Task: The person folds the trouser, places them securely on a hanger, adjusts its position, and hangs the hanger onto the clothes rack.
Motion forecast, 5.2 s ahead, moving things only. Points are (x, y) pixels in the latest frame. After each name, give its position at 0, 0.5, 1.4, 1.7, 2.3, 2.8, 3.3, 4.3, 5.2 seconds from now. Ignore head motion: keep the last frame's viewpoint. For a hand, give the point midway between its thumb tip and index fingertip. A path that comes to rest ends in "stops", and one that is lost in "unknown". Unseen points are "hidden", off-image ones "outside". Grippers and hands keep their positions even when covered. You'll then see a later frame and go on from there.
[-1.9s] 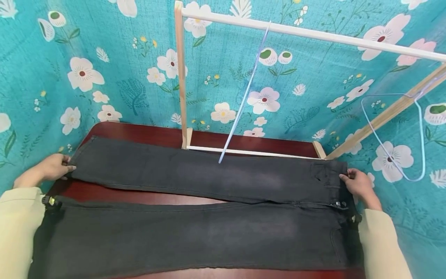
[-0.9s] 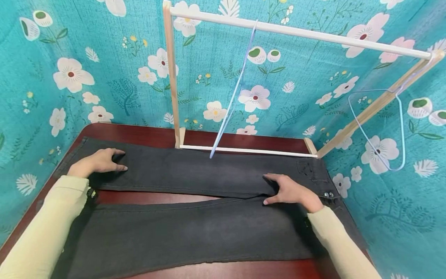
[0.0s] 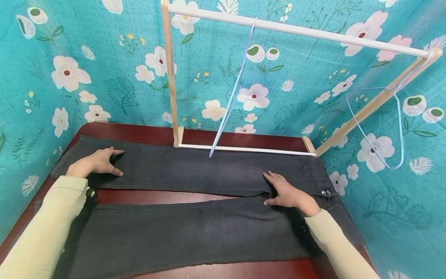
dark grey trousers: (209, 213) (209, 215) (209, 217) (209, 216) (210, 218) (202, 219) (191, 214) (207, 219) (207, 218)
right hand: (268, 187) (265, 194) (302, 201) unknown

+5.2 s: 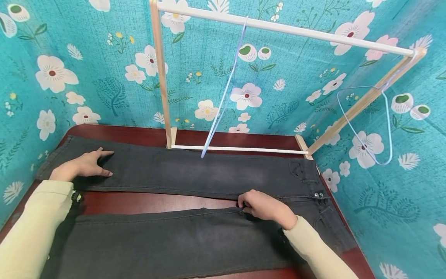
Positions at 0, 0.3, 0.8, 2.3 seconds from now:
left hand: (114, 164) (114, 163) (114, 164) (101, 169)
right hand: (246, 210) (246, 190) (310, 171) (327, 189)

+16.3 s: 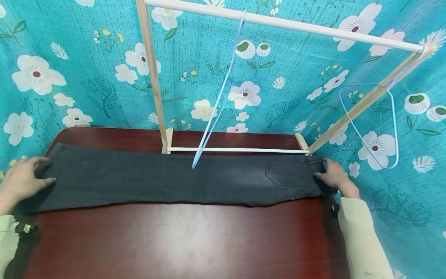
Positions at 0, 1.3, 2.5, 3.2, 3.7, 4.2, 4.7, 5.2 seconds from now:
dark grey trousers: (187, 179) (187, 180) (185, 181) (186, 181) (181, 182) (184, 184) (195, 191) (224, 179)
left hand: (47, 171) (74, 177) (54, 167) unknown
right hand: (323, 167) (298, 173) (281, 160) (209, 158) (192, 161) (181, 161) (170, 160) (160, 164)

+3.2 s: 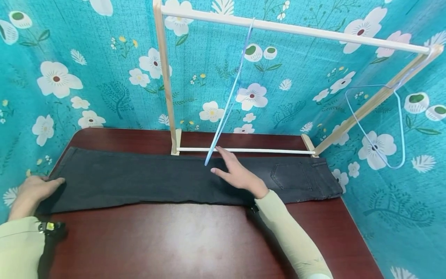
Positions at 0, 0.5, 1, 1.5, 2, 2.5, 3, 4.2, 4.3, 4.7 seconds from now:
dark grey trousers: (195, 181) (191, 181) (194, 183) (204, 189) (232, 178) (231, 178) (236, 176) (231, 186) (231, 186) (235, 185)
right hand: (218, 158) (201, 161) (191, 160) (181, 160) (171, 164) (175, 159) (183, 154) (210, 150) (212, 148) (218, 149)

